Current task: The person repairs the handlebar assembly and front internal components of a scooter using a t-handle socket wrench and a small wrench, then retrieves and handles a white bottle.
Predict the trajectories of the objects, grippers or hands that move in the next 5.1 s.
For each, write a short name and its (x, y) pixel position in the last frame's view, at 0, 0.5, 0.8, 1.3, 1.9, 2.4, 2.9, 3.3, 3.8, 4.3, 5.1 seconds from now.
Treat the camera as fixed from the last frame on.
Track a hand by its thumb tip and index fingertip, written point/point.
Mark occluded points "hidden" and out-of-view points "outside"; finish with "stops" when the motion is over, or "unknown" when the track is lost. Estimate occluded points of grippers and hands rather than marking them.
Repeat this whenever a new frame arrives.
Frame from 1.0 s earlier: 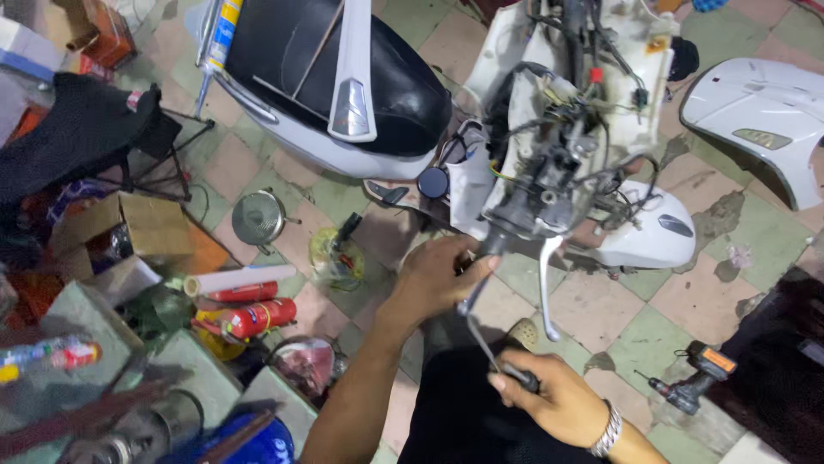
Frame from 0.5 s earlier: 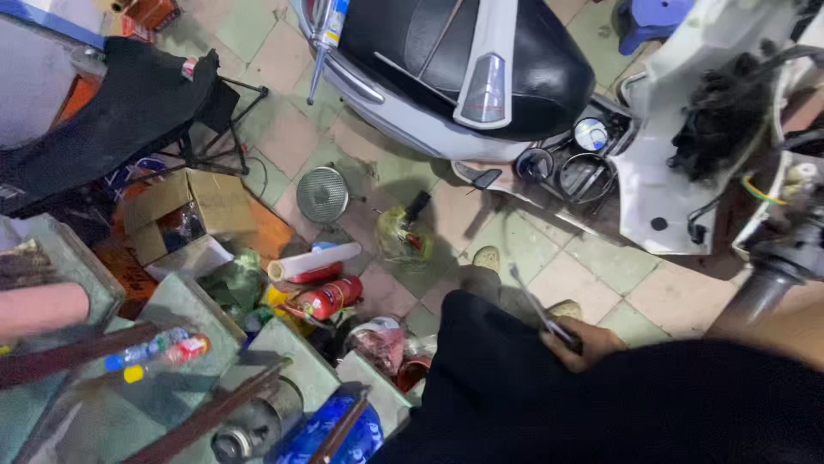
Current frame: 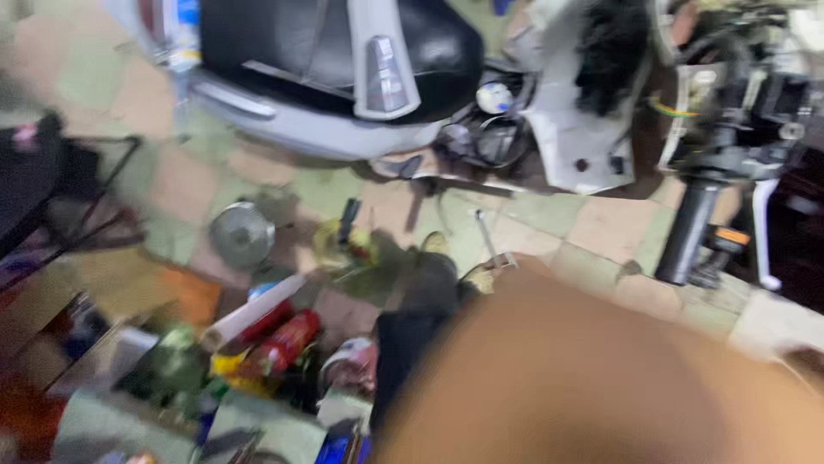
small silver wrench: (489, 241) (484, 236) (499, 176) (528, 185) (521, 170) (529, 164) (560, 154) hidden hidden hidden hidden
black-handled hand tool: (534, 264) (501, 248) (514, 217) (529, 182) (514, 179) (521, 172) (521, 172) hidden hidden hidden hidden
left hand: (498, 280)/(479, 273) (487, 231)/(486, 235) (509, 170)/(507, 172) (534, 178)/(536, 174) (522, 170)/(518, 166) (499, 176)/(488, 169) (519, 209)/(520, 211) (583, 272)/(580, 271) (671, 328)/(665, 328) (705, 391)/(696, 381) outside
right hand: (496, 268)/(488, 266) (482, 250)/(476, 251) (514, 201)/(512, 204) (531, 185)/(524, 185) (522, 185)/(522, 178) (526, 180)/(528, 174) (544, 180)/(551, 165) (567, 294)/(568, 291) (645, 348)/(642, 341) (744, 389)/(739, 383) outside

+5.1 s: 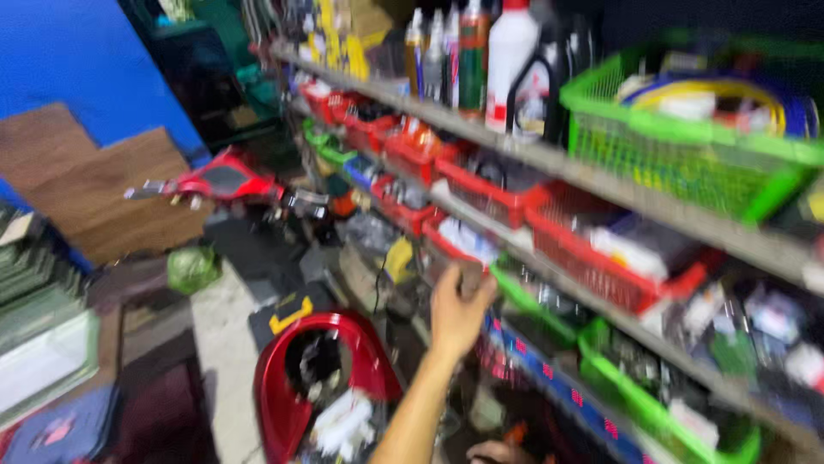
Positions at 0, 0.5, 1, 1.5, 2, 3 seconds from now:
white bottle with red cap: (511, 67) (523, 93) (417, 155) outside hidden hidden
left hand: (490, 284)/(473, 278) (520, 126)/(500, 91) (442, 198)/(410, 161) outside unknown
right hand: (470, 435)/(471, 429) (478, 368)/(476, 364) (478, 412)/(472, 407) outside unknown

